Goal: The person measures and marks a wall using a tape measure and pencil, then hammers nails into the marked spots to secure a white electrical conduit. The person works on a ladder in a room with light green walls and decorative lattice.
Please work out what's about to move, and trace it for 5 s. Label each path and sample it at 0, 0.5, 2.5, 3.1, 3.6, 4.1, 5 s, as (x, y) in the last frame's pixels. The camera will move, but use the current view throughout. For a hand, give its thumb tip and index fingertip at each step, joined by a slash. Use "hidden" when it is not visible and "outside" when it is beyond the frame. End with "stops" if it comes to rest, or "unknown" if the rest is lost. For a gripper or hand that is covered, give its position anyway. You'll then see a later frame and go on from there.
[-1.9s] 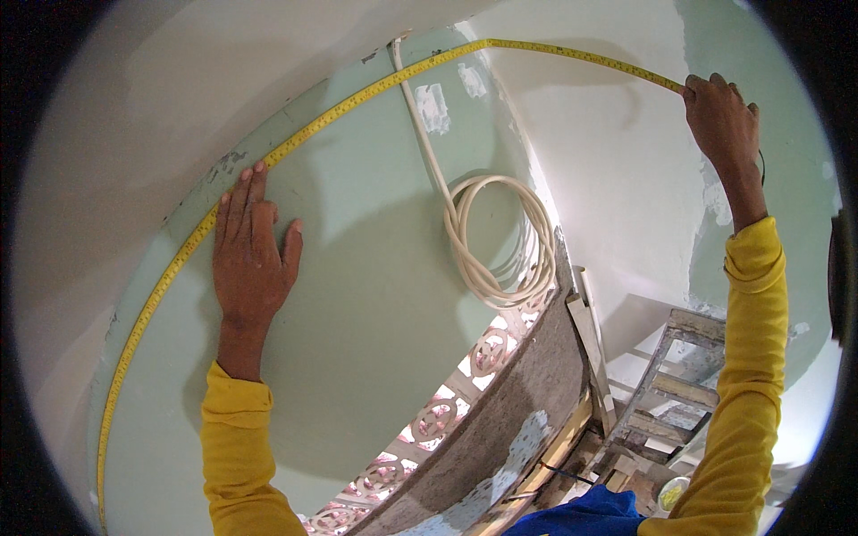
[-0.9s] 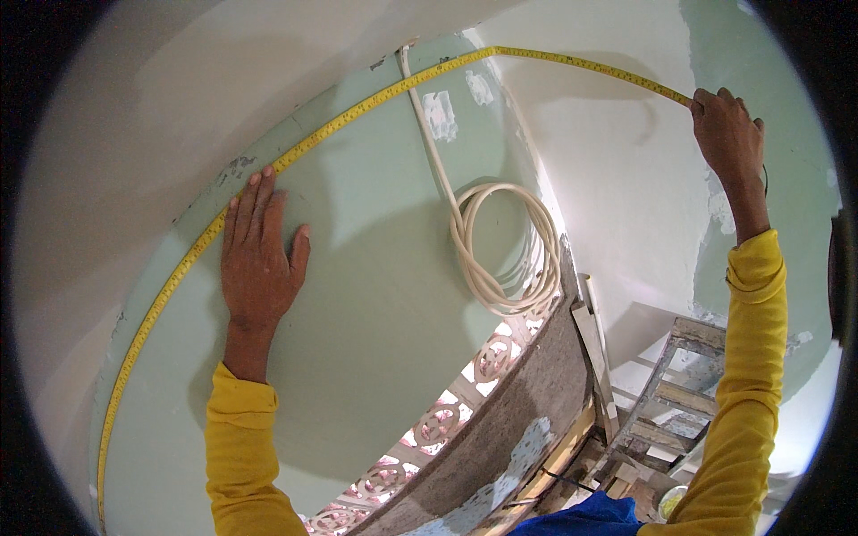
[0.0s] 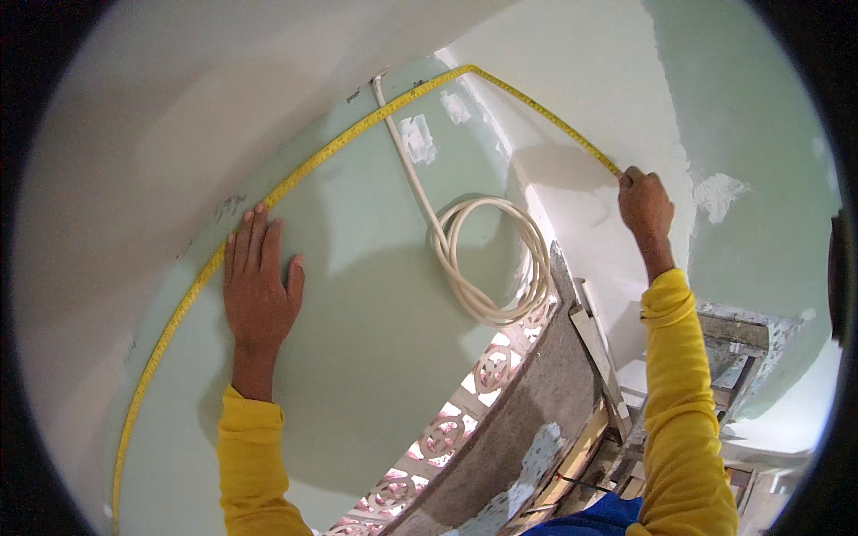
right hand: (624, 176)/(630, 178) (594, 194)/(598, 198) (598, 187)/(602, 192) stops

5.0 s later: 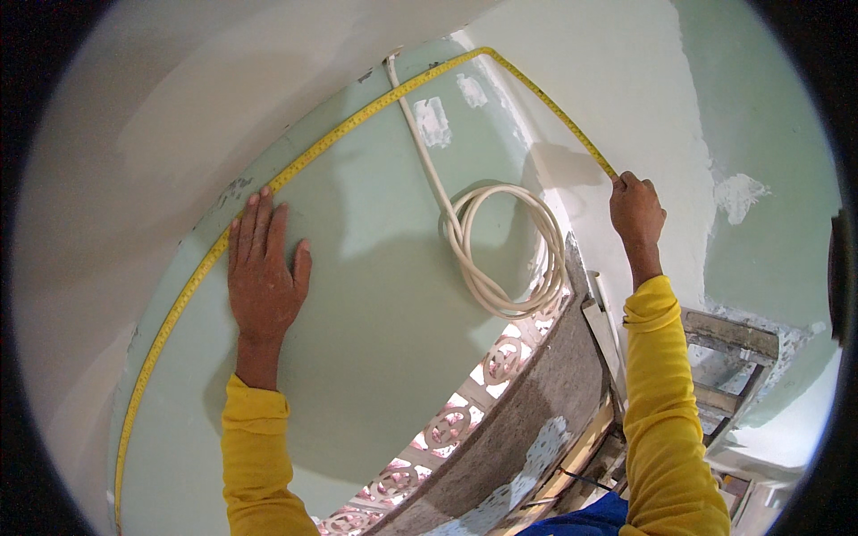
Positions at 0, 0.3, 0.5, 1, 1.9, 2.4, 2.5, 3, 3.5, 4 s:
yellow tape measure: (355, 119) (354, 120) (353, 122) (312, 152) (303, 181) (313, 173) (322, 170) (313, 171) (320, 176) (340, 167)
coiled white cable: (507, 249) (507, 249) (507, 249) (507, 249) (507, 249) (546, 226) (552, 222) (574, 206) (581, 228) (618, 217)
right hand: (620, 180)/(624, 183) (624, 183)/(627, 187) (633, 210)/(637, 215) (633, 334)/(631, 337) (505, 346)/(507, 319) (536, 262)/(536, 235) (538, 243)/(541, 208) (566, 218)/(565, 198) (537, 238)/(532, 214) (564, 185)/(576, 151)

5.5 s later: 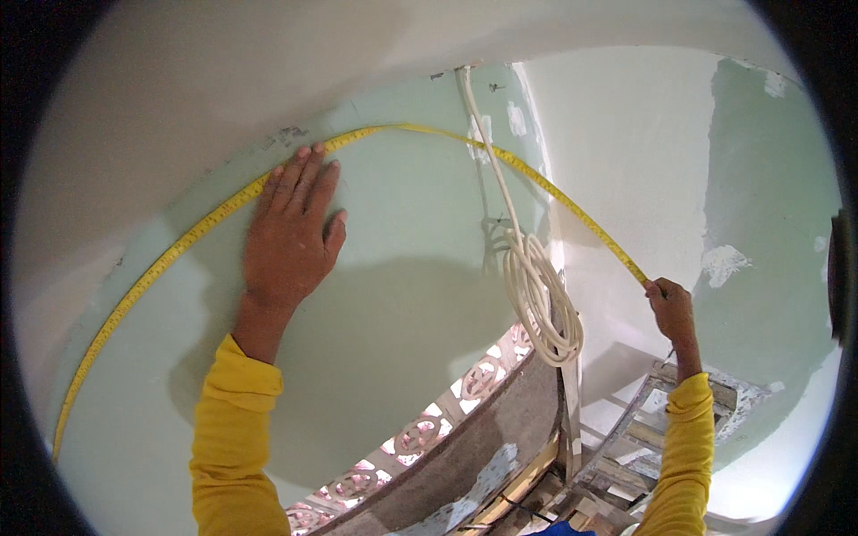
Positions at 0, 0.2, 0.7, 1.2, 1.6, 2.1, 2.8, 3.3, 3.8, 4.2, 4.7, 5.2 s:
yellow tape measure: (362, 133) (368, 128) (372, 128) (368, 130) (369, 128) (369, 128) (356, 132) (338, 141) stops
right hand: (652, 284)/(654, 295) (640, 263)/(643, 270) (637, 227)/(639, 234) (625, 226)/(627, 231) (601, 220)/(601, 229) (609, 227)/(609, 233) (559, 188)/(564, 193) (523, 103)/(533, 106) (522, 96)/(531, 97) (517, 69)/(528, 69) (517, 92)/(523, 93) (525, 87)/(534, 91)

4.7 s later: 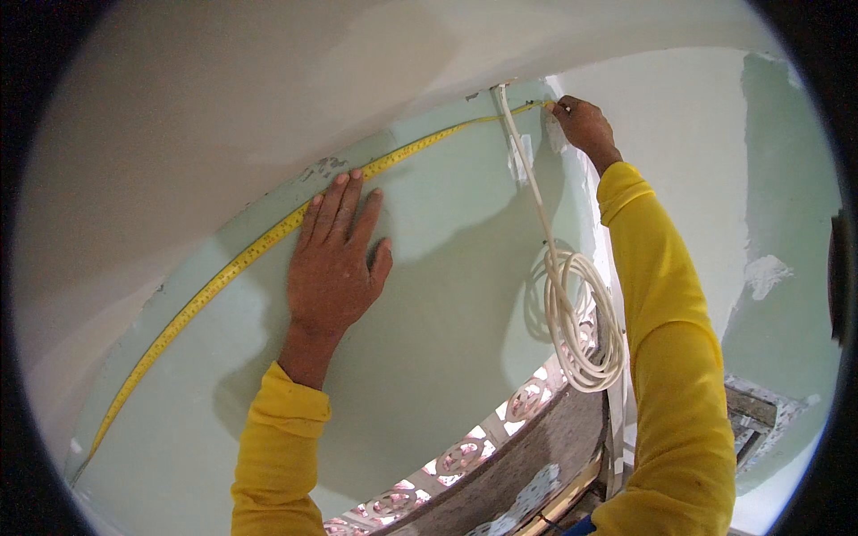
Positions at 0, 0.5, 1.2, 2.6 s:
yellow tape measure: (373, 167) (376, 166) (426, 138) (327, 170)
left hand: (382, 241)/(373, 191) (381, 241)/(373, 191) (380, 242)/(375, 189) (259, 279)/(253, 237)
right hand: (552, 106)/(558, 107) (560, 101)/(568, 104) (740, 356)/(740, 353) (735, 350)/(733, 352)

